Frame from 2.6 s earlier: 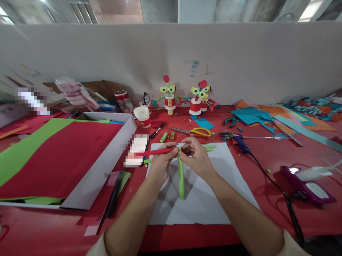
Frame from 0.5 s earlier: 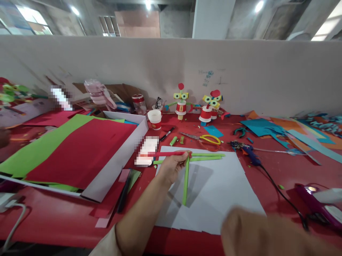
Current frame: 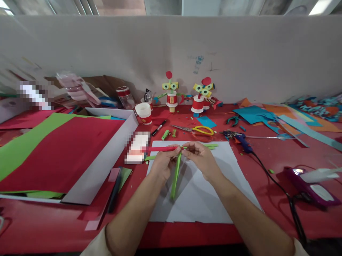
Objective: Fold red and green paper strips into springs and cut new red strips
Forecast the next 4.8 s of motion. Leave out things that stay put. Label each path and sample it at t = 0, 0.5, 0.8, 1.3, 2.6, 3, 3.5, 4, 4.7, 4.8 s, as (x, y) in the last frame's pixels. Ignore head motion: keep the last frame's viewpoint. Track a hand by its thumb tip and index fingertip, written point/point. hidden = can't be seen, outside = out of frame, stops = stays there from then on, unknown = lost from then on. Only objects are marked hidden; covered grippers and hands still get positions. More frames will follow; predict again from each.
joined red and green paper strips: (180, 149) (184, 149) (184, 149) (185, 149) (188, 151) (186, 149) (187, 151) (175, 144) (185, 146) (186, 147)
left hand: (183, 148)/(178, 147) (184, 148)/(181, 147) (185, 148)/(181, 148) (185, 148)/(182, 147) (186, 149)/(184, 148) (184, 147)/(182, 145) (189, 156)/(189, 147) (178, 145)/(173, 144) (186, 149)/(184, 148) (187, 150)/(184, 149)
right hand: (182, 152)/(183, 147) (185, 150)/(185, 149) (183, 151)/(185, 149) (184, 151)/(186, 149) (187, 150)/(188, 151) (186, 151)/(185, 149) (188, 154)/(187, 151) (193, 146)/(194, 142) (186, 148)/(188, 151) (187, 149)/(189, 152)

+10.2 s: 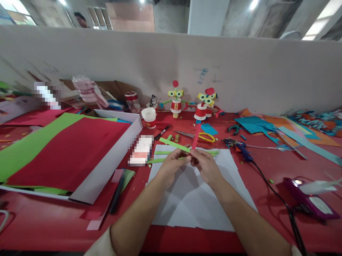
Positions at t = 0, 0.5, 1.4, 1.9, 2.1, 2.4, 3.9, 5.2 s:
joined red and green paper strips: (191, 151) (194, 150) (197, 149) (196, 147) (202, 147) (200, 148) (189, 149) (186, 151)
left hand: (192, 156)/(190, 156) (200, 147)/(196, 159) (197, 149)/(196, 161) (195, 151)/(198, 156) (185, 145)/(188, 146) (155, 144)/(159, 144) (188, 149)/(189, 155) (188, 150)/(184, 149)
right hand: (189, 150)/(189, 157) (194, 152)/(194, 157) (194, 151)/(195, 158) (195, 149)/(196, 153) (200, 145)/(201, 149) (198, 145)/(198, 149) (186, 152)/(189, 158) (186, 153)/(186, 154)

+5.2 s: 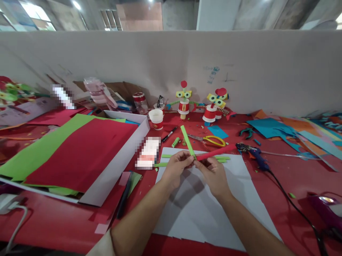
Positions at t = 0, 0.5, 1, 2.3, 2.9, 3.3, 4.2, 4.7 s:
left hand: (197, 158)/(193, 156) (197, 160)/(193, 158) (198, 160)/(195, 158) (197, 159)/(196, 159) (198, 162)/(199, 160) (196, 155)/(196, 158) stops
right hand: (195, 160)/(195, 161) (194, 162)/(196, 160) (198, 159)/(197, 158) (198, 158)/(196, 158) (198, 157)/(198, 155) (203, 155)/(202, 154) (195, 159)/(196, 159) (196, 161)/(197, 161)

